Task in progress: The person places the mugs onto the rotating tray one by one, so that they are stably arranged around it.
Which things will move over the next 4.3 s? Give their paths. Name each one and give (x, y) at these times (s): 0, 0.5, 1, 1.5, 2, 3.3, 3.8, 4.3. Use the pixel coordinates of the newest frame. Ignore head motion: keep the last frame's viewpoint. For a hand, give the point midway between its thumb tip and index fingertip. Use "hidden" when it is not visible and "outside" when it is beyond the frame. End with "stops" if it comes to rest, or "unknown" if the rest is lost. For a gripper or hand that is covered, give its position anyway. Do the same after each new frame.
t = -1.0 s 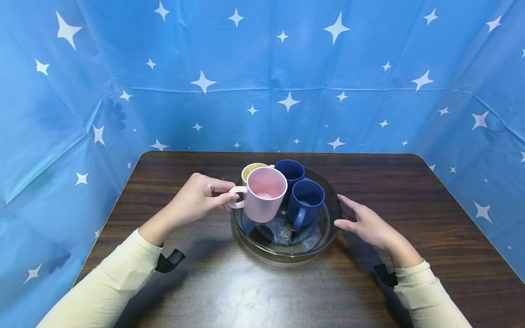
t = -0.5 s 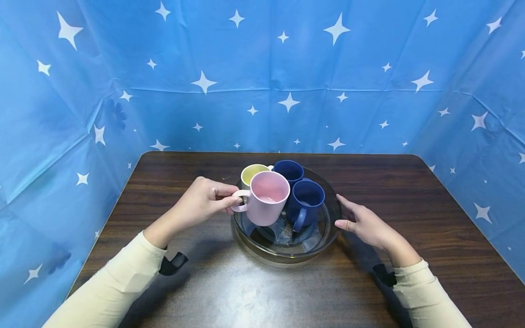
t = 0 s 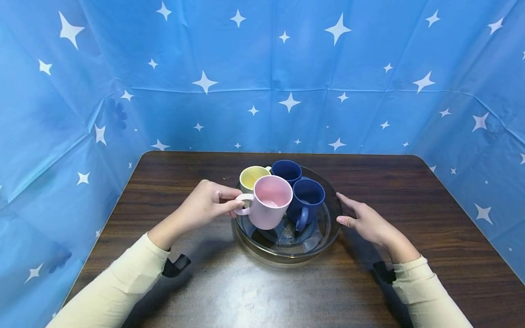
pink mug: (270, 202) (274, 205) (279, 210) (280, 216) (281, 216) (283, 218) stops
left hand: (241, 203) (246, 206) (251, 211) (253, 216) (254, 214) (254, 219) stops

